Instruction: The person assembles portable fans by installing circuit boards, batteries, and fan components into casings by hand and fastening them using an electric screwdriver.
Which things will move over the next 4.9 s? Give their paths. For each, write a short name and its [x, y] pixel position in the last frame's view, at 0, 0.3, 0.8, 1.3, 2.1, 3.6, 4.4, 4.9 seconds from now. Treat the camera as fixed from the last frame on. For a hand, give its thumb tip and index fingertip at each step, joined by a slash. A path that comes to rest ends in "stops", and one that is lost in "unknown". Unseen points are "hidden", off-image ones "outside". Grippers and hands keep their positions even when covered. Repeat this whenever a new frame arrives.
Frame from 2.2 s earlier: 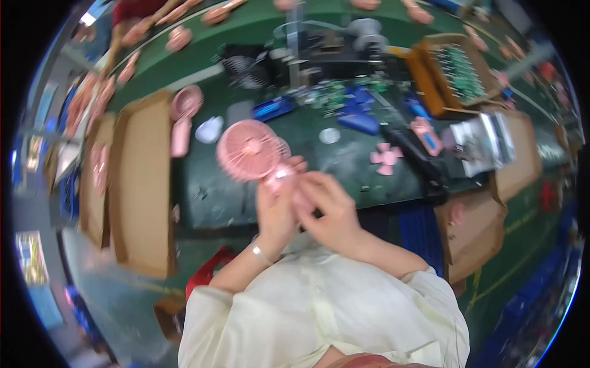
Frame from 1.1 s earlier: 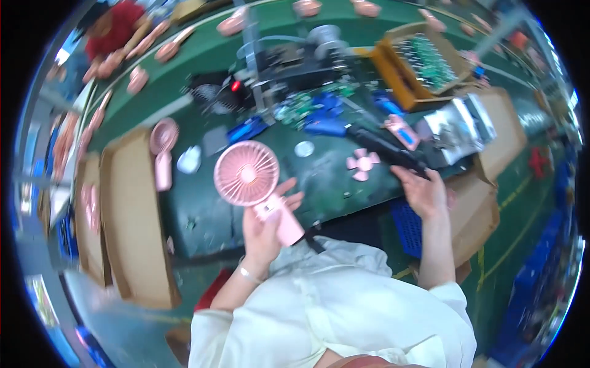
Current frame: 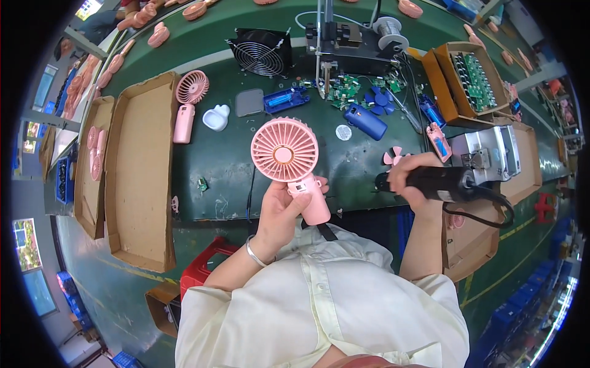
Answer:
pink handheld fan: [292, 168] [281, 166] [299, 178] [319, 185] [323, 190] [342, 195] [317, 191] [312, 191]
black electric screwdriver: [431, 183] [501, 163] [517, 154] [428, 244] [409, 258] [421, 249] [493, 274] [489, 296]
left hand: [310, 192]/[307, 167] [312, 196]/[301, 168] [321, 196]/[324, 186] [347, 206]/[347, 198] [344, 219]/[350, 209] [349, 219]/[357, 214] [332, 204]/[334, 198] [331, 201]/[329, 196]
right hand: [404, 197]/[409, 165] [525, 175]/[495, 141] [548, 165]/[523, 138] [441, 266]/[445, 230] [389, 275]/[393, 253] [414, 257]/[425, 233] [438, 268]/[439, 250] [414, 291]/[420, 267]

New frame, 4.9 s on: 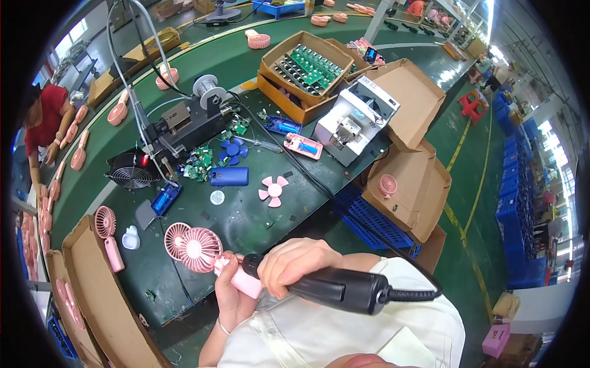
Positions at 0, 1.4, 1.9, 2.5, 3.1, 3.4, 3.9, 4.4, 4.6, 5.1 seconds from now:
pink handheld fan: [214, 259] [252, 247] [260, 249] [291, 244] [255, 256] [239, 252] [244, 248] [258, 244] [266, 242] [258, 241]
black electric screwdriver: [318, 283] [277, 294] [330, 316] [344, 269] [339, 243] [336, 266] [288, 276] [277, 284] [287, 291] [277, 296]
left hand: [233, 258]/[231, 255] [267, 276]/[268, 263] [260, 281]/[263, 273] [281, 262]/[275, 257] [273, 272]/[275, 267] [262, 260]/[263, 256] [261, 264]/[262, 255] [263, 270]/[267, 262] [269, 274]/[272, 268] [262, 270]/[270, 264]
right hand: [301, 300]/[285, 279] [293, 307]/[277, 286] [331, 333]/[292, 313] [381, 263]/[311, 285] [383, 236]/[304, 243] [357, 249]/[340, 243] [341, 281]/[281, 259] [288, 298]/[279, 285] [294, 305]/[287, 295] [278, 312]/[273, 304]

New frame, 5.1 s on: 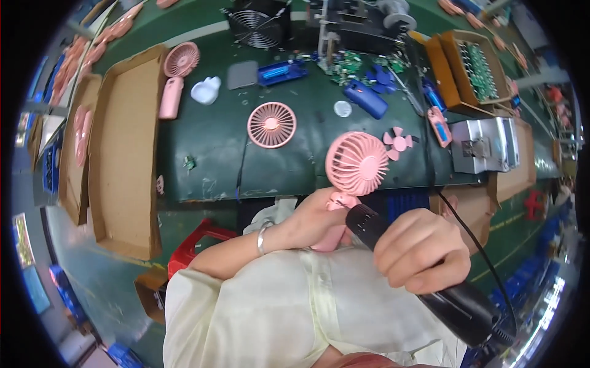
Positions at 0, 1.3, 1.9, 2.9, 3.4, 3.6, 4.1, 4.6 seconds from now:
pink handheld fan: [351, 180] [324, 168] [346, 182] [225, 124] [171, 3] stops
black electric screwdriver: [424, 274] [442, 239] [429, 254] [439, 194] [399, 196] [388, 206] [404, 200] [426, 200]
shallow cardboard tray: [125, 154] [125, 154] [125, 154] [125, 154] [125, 154] [125, 154] [125, 154] [115, 160]
left hand: [353, 216]/[361, 213] [339, 194]/[349, 190] [350, 207]/[360, 205] [255, 149]/[247, 128] [144, 32]/[142, 20] [229, 61]/[226, 50] [174, 110]/[171, 102] [173, 180]/[163, 167]
right hand: [409, 290]/[413, 281] [385, 233]/[433, 216] [443, 272]/[432, 246] [478, 213]/[440, 171] [394, 196]/[384, 168] [374, 194]/[381, 174] [403, 198]/[382, 176] [450, 214]/[413, 171]

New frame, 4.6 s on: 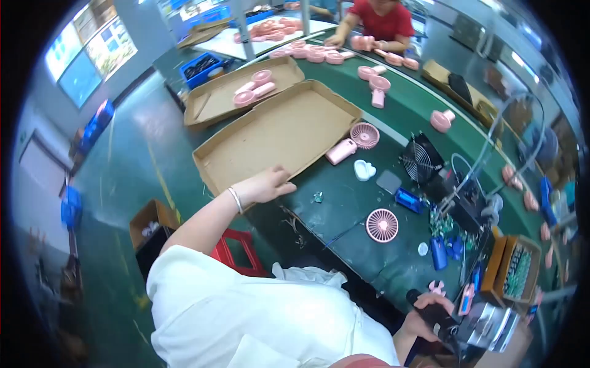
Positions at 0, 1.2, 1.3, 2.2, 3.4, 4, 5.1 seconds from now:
black electric screwdriver: [435, 318] [449, 304] [450, 303] [442, 292] [438, 297] [459, 292] [442, 284]
shallow cardboard tray: [275, 140] [264, 76] [264, 78] [235, 57] [235, 100] stops
pink handheld fan: [254, 82] [254, 82] [254, 82] [254, 82] [305, 108] [383, 252] [379, 256]
left hand: [294, 192]/[290, 178] [238, 81]/[243, 77] [236, 86]/[240, 81] [218, 75]/[221, 76] [310, 130]/[307, 118] [385, 271]/[392, 263] [386, 279]/[392, 274]
right hand: [445, 334]/[438, 298] [440, 321]/[430, 278] [441, 321]/[430, 278] [457, 319]/[447, 280] [450, 328]/[441, 289] [453, 331]/[453, 289] [428, 325]/[442, 307]

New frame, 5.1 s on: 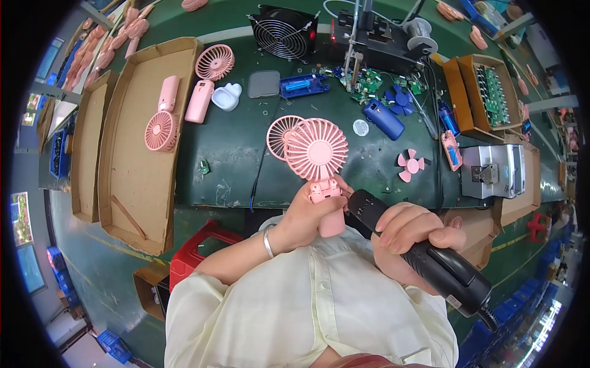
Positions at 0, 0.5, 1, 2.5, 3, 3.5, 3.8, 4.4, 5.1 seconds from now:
black electric screwdriver: [422, 252] [453, 239] [463, 160] [440, 153] stops
pink handheld fan: [320, 170] [320, 174] [327, 173] [308, 174] [319, 168] [305, 165] [290, 151] [290, 145] [315, 155]
pink fan handle cover: hidden hidden hidden [340, 183] [387, 149] [387, 149] [381, 151] [311, 176] hidden
left hand: [344, 200]/[347, 188] [341, 202]/[344, 189] [324, 188]/[334, 166] [314, 178]/[318, 167] [326, 180]/[340, 169] [315, 179]/[329, 173] [295, 158]/[312, 146] [312, 162]/[310, 145] [331, 183]/[334, 149]
right hand: [428, 274]/[439, 238] [434, 268]/[438, 231] [461, 160]/[446, 154] [340, 182]/[353, 161] [332, 188]/[340, 159] [335, 179]/[333, 166] [383, 162]/[387, 142] [315, 194]/[322, 168] [465, 189]/[453, 185]

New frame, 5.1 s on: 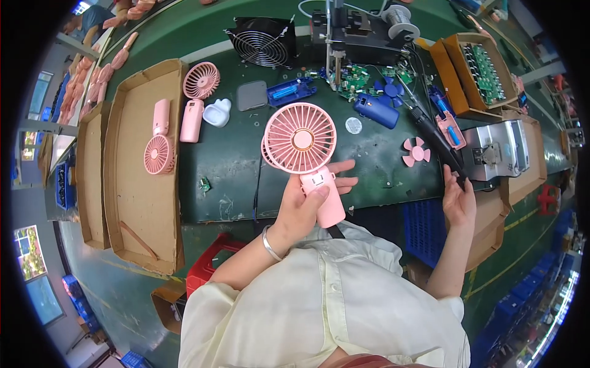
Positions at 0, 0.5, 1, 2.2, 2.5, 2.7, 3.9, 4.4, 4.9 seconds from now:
black electric screwdriver: [437, 142] [458, 190] [434, 241] [398, 273] [388, 277] [376, 287] [423, 212] [424, 186] [437, 287]
pink handheld fan: [309, 161] [305, 173] [313, 175] [329, 177] [331, 176] [317, 180] [136, 45] stops
pink handheld fan: [159, 141] [159, 141] [159, 141] [159, 141] [159, 141] [159, 141] [126, 128] [295, 147] [324, 170]
left hand: [329, 187]/[329, 152] [326, 203]/[332, 170] [340, 194]/[343, 182] [342, 195]/[351, 193] [343, 193]/[350, 193] [333, 196]/[338, 193] [141, 153]/[137, 146] [308, 183]/[305, 155] [330, 200]/[345, 181]
right hand: [468, 174]/[455, 171] [516, 203]/[490, 165] [419, 227]/[430, 211] [401, 274]/[404, 256] [397, 282]/[402, 265] [397, 276]/[405, 256] [455, 230]/[410, 176] [450, 192]/[402, 146] [460, 278]/[453, 243]

